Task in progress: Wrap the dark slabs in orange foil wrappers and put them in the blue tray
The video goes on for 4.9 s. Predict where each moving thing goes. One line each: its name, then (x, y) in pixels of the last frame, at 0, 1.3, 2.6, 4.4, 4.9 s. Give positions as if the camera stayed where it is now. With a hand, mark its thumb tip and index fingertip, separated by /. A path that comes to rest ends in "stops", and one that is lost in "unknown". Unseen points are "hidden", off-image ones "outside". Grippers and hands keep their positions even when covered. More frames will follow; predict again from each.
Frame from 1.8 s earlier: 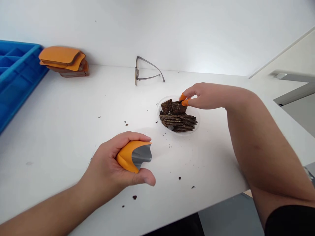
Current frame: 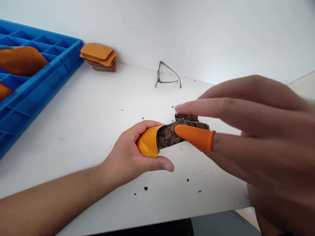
orange foil wrapper: (150, 141) (154, 145) (163, 140) outside outside
left hand: (176, 166)/(164, 131) (173, 180)/(167, 131) (158, 133)/(158, 151) (151, 126)/(162, 122) unknown

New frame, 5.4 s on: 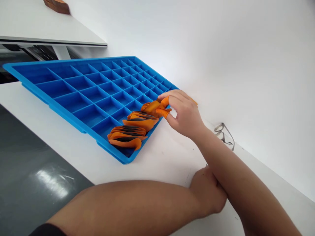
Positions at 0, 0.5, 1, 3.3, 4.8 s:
orange foil wrapper: (153, 107) (154, 109) (150, 106) (165, 98) (165, 97)
left hand: (228, 183)/(235, 181) (229, 183)/(233, 182) (223, 179)/(227, 189) (211, 153)/(217, 159) (203, 149)/(210, 156)
right hand: (163, 109)/(162, 111) (167, 108)/(158, 111) (155, 111)/(157, 111) (178, 97)/(172, 99) (166, 98)/(168, 95)

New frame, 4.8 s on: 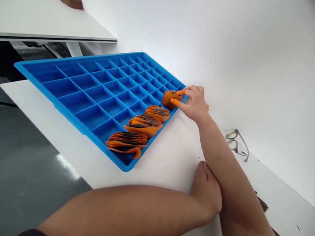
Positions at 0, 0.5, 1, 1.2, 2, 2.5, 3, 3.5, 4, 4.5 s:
right hand: (173, 100)/(175, 96) (179, 95)/(180, 92) (194, 88)/(214, 69) (176, 101)/(184, 81) (221, 107)/(219, 98) (197, 103)/(200, 100) (195, 106)/(208, 92) (200, 105)/(209, 96) (203, 103)/(206, 99) (205, 101)/(207, 98)

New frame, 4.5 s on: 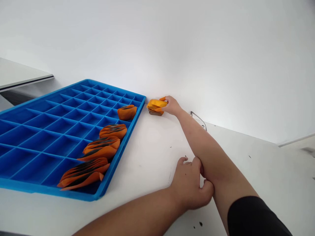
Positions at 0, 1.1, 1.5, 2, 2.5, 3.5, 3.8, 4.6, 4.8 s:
orange foil wrapper: (157, 104) (197, 146) (229, 178) (225, 168) (262, 188) (230, 209) (231, 216) (231, 212) (229, 207)
left hand: (205, 184)/(203, 174) (216, 189)/(229, 192) (224, 183)/(223, 164) (217, 175)/(213, 183) (223, 189)/(220, 172) (246, 235)/(223, 179) outside/(250, 209) outside/(222, 209) outside/(219, 207)

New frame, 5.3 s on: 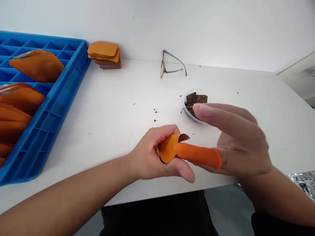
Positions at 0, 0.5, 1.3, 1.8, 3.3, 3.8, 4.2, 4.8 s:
orange foil wrapper: (169, 148) (171, 139) (170, 139) (172, 144) (165, 135) (167, 140) (169, 141) (170, 146)
left hand: (197, 190)/(170, 150) (187, 175)/(178, 142) (190, 153)/(175, 139) (196, 169)/(187, 137) (190, 150)/(181, 134) (192, 154)/(183, 137) (196, 155)/(183, 136) (194, 157)/(183, 139)
right hand: (181, 167)/(176, 145) (185, 134)/(183, 142) (182, 138)/(188, 148) (180, 154)/(178, 150) (183, 138)/(164, 143) (186, 139)/(174, 144) (205, 141)/(192, 149) (218, 89)/(214, 85)

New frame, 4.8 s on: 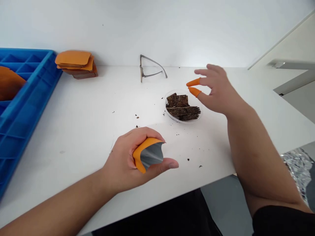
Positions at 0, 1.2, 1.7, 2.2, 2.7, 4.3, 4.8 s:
orange foil wrapper: (148, 154) (148, 153) (148, 153) (148, 153) (149, 147) (153, 150) (150, 144)
dark slab: (182, 100) (183, 102) (184, 101) (183, 100) (194, 108) (168, 152) (162, 138)
left hand: (174, 161)/(161, 144) (175, 159)/(162, 143) (175, 160)/(162, 143) (174, 159)/(162, 143) (177, 159)/(161, 143) (169, 160)/(163, 143) (167, 149)/(158, 143)
right hand: (194, 89)/(191, 85) (192, 102)/(189, 103) (193, 98)/(189, 99) (191, 99)/(188, 98) (195, 108)/(196, 99) (186, 136)/(169, 149) (187, 150)/(167, 138)

